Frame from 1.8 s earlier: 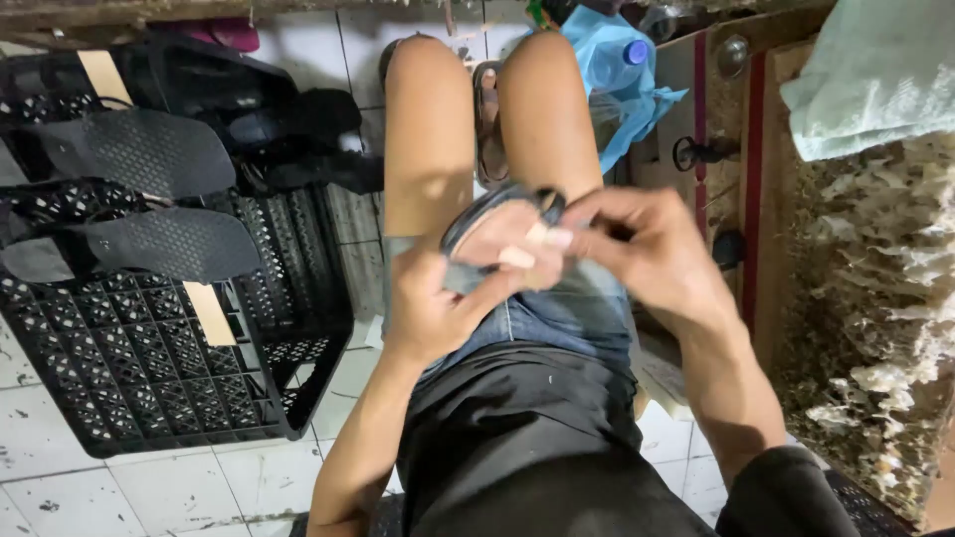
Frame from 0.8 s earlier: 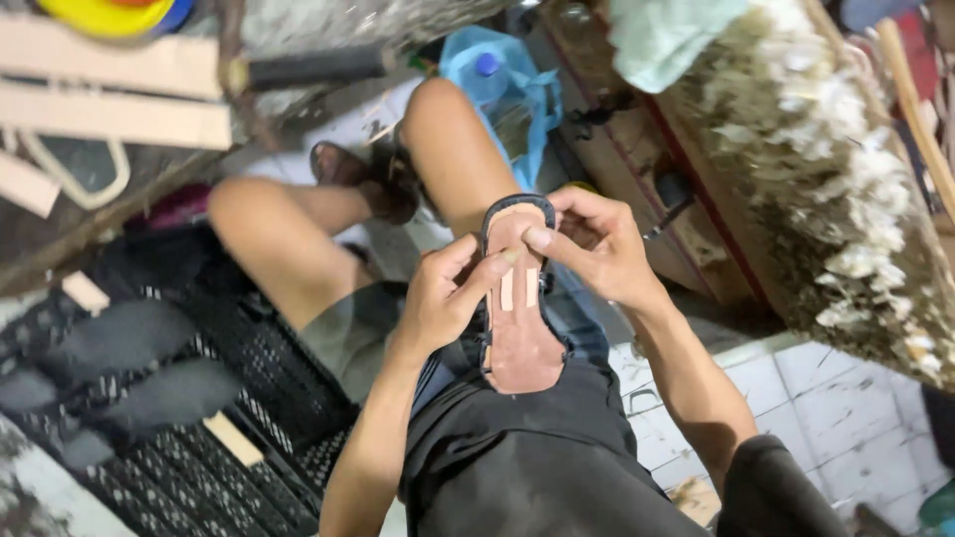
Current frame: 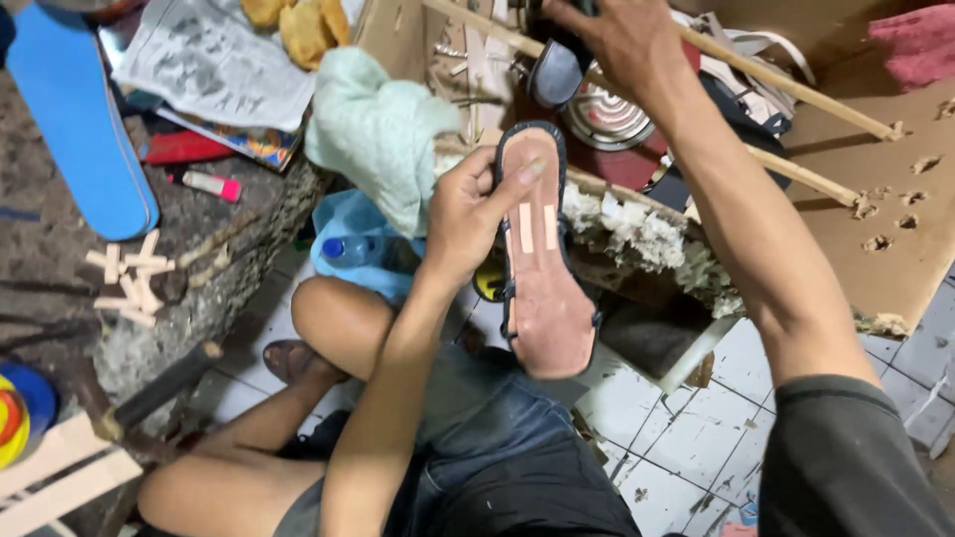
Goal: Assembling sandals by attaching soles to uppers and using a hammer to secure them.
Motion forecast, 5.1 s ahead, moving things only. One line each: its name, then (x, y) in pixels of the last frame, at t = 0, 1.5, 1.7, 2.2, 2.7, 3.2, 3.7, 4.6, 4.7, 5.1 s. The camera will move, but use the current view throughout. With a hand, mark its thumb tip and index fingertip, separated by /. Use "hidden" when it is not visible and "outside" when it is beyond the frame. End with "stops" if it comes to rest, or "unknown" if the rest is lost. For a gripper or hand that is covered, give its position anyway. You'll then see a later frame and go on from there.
black strappy sandal upper with pinkish-brown underside: (542, 251) outside outside outside outside outside hidden hidden hidden outside
left hand: (533, 170)/(525, 184) outside/(266, 512) outside/(266, 536) outside outside outside outside outside outside outside

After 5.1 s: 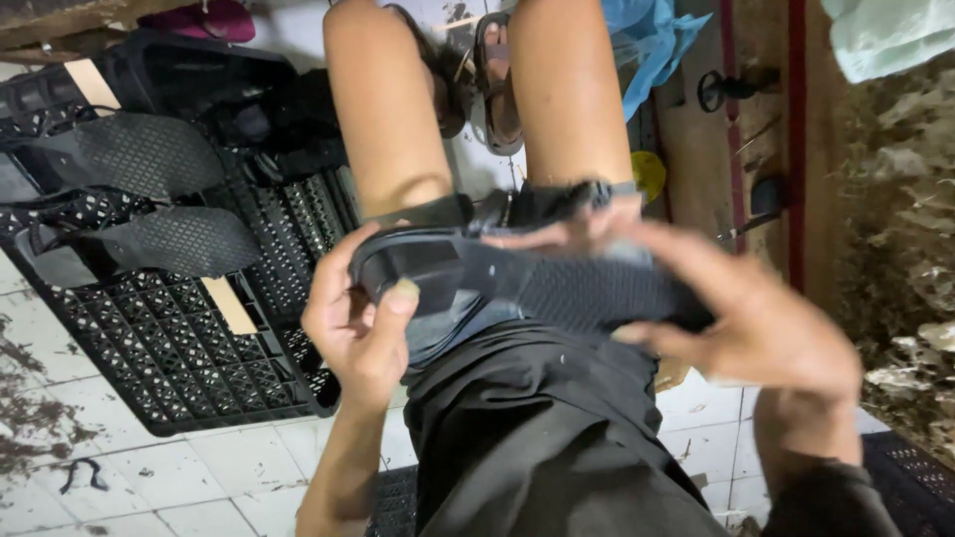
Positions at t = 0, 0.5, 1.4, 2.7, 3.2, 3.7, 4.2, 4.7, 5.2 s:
black strappy sandal upper with pinkish-brown underside: (515, 233) (550, 202) (541, 201) (542, 192) (540, 195) (512, 234) (484, 247) stops
black rubber sole with block heel: (530, 283) (574, 270) (551, 266) (550, 256) (546, 256) (511, 284) (487, 299) (486, 293) (484, 302)
left hand: (417, 287)/(384, 233) (517, 313)/(513, 257) (525, 299)/(514, 280) (536, 266)/(512, 264) (537, 255)/(516, 264) (500, 294)/(465, 224) (455, 305)/(442, 263) (458, 298)/(453, 278) (468, 290)/(455, 267)
right hand: (627, 343)/(606, 228) (637, 253)/(624, 235) (548, 273)/(565, 260) (582, 238)/(596, 220) (590, 218)/(606, 203) (544, 261)/(563, 243) (526, 267)/(529, 246) (523, 259)/(527, 241) (521, 257)/(524, 241)

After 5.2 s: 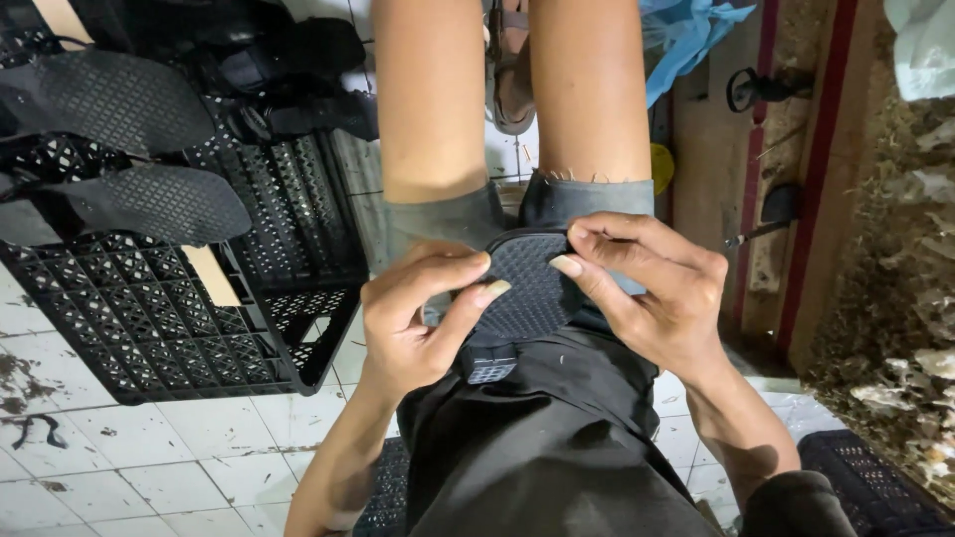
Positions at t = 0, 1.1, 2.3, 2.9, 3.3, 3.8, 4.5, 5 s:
black strappy sandal upper with pinkish-brown underside: (515, 236) (476, 241) (495, 230) (516, 221) (516, 218) (523, 214) (516, 220) (516, 242)
black rubber sole with block heel: (515, 301) (481, 308) (459, 274) (510, 263) (518, 254) (526, 250) (518, 255) (516, 279)
left hand: (497, 287)/(486, 261) (452, 277)/(450, 288) (412, 280)/(401, 255) (518, 254)/(499, 234) (520, 252)/(507, 232) (518, 246)/(510, 239) (512, 250)/(503, 244) (518, 285)/(506, 261)
right hand: (559, 255)/(567, 238) (512, 276)/(526, 233) (495, 297)/(516, 245) (530, 259)/(536, 258) (534, 247)/(536, 258) (538, 242)/(539, 256) (533, 242)/(539, 249) (538, 275)/(537, 271)

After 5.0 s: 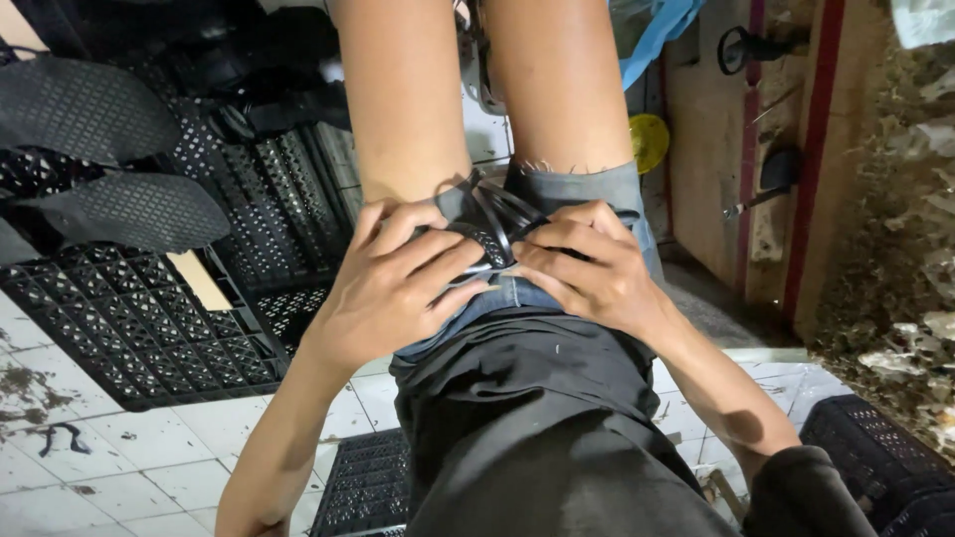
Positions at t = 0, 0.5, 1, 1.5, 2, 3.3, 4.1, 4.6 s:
black strappy sandal upper with pinkish-brown underside: (489, 231) (485, 235) (483, 233) (477, 228) (471, 228) (496, 225) (522, 209) (520, 204)
black rubber sole with block heel: (492, 270) (496, 275) (491, 272) (486, 273) (473, 272) (503, 264) (529, 240) (539, 235)
left hand: (493, 276)/(480, 252) (488, 278)/(484, 266) (479, 280)/(480, 265) (465, 279)/(470, 255) (468, 280)/(469, 259) (483, 257)/(475, 261) (517, 238)/(519, 238) (520, 231)/(529, 227)
right hand: (516, 264)/(514, 260) (512, 261)/(517, 263) (508, 264)/(510, 263) (481, 274)/(470, 282) (482, 270)/(474, 278) (532, 255)/(542, 239) (539, 234)/(541, 246) (550, 235)/(547, 240)

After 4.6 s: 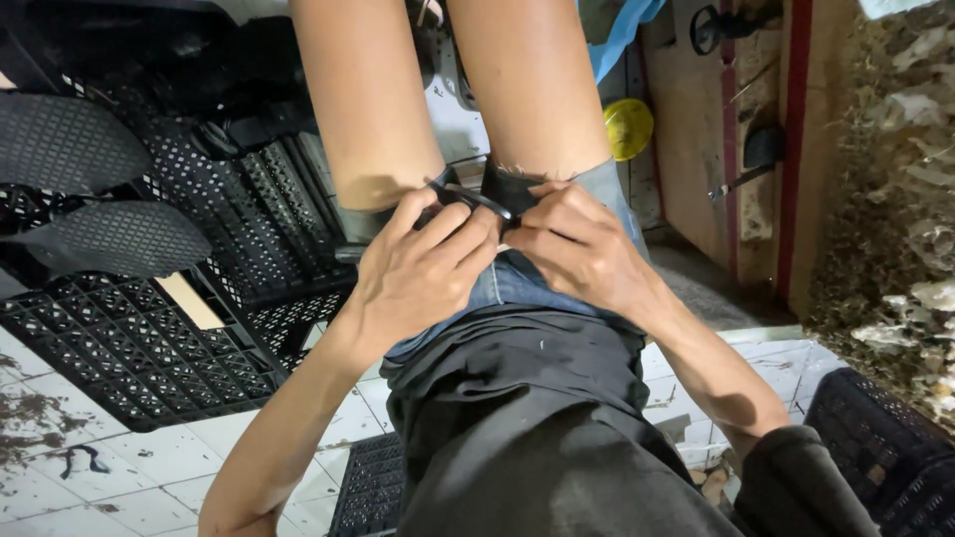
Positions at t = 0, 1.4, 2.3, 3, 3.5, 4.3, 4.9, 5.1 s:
black strappy sandal upper with pinkish-brown underside: (480, 209) (524, 212) (497, 202) (479, 203) (478, 198) (463, 205) (456, 161) (473, 145)
black rubber sole with block heel: (501, 239) (541, 235) (504, 244) (494, 244) (488, 244) (482, 244) (520, 139) (545, 135)
left hand: (481, 236)/(492, 231) (523, 227)/(521, 230) (510, 243)/(540, 229) (508, 239)/(535, 229) (505, 239)/(527, 232) (495, 224)/(526, 227) (532, 307)/(460, 224) (530, 297)/(451, 224)
right hand: (512, 237)/(512, 242) (574, 258)/(593, 223) (555, 261)/(574, 221) (543, 260)/(550, 224) (546, 258)/(552, 225) (528, 247)/(544, 234) (549, 210)/(553, 215) (552, 209)/(554, 217)

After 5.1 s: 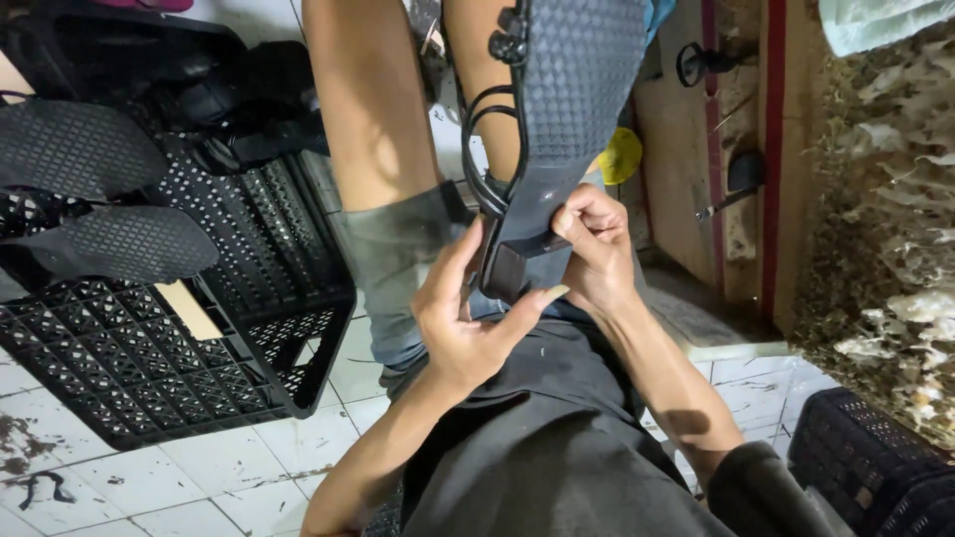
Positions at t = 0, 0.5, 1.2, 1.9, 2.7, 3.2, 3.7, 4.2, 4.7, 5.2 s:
black strappy sandal upper with pinkish-brown underside: (489, 149) (499, 149) (444, 167) (417, 217) (415, 273) (430, 222) (440, 216) (437, 219) (441, 211) (455, 210)
black rubber sole with block heel: (557, 142) (565, 137) (504, 158) (479, 223) (463, 249) (461, 199) (472, 210) (471, 214) (477, 219) (488, 218)
hammer with black handle: hidden hidden hidden hidden hidden hidden outside (617, 169) (618, 188) (621, 193)
left hand: (544, 290)/(471, 219) (539, 267)/(499, 226) (483, 231)/(463, 205) (474, 235)/(465, 245) (397, 260)/(435, 166) (435, 155)/(433, 89) (449, 157)/(451, 88) (466, 197)/(451, 90) (472, 216)/(447, 97) (473, 236)/(447, 97)
right hand: (559, 214)/(560, 222) (562, 216)/(565, 224) (536, 235)/(536, 244) (509, 249)/(530, 260) (482, 186)/(511, 199) unknown

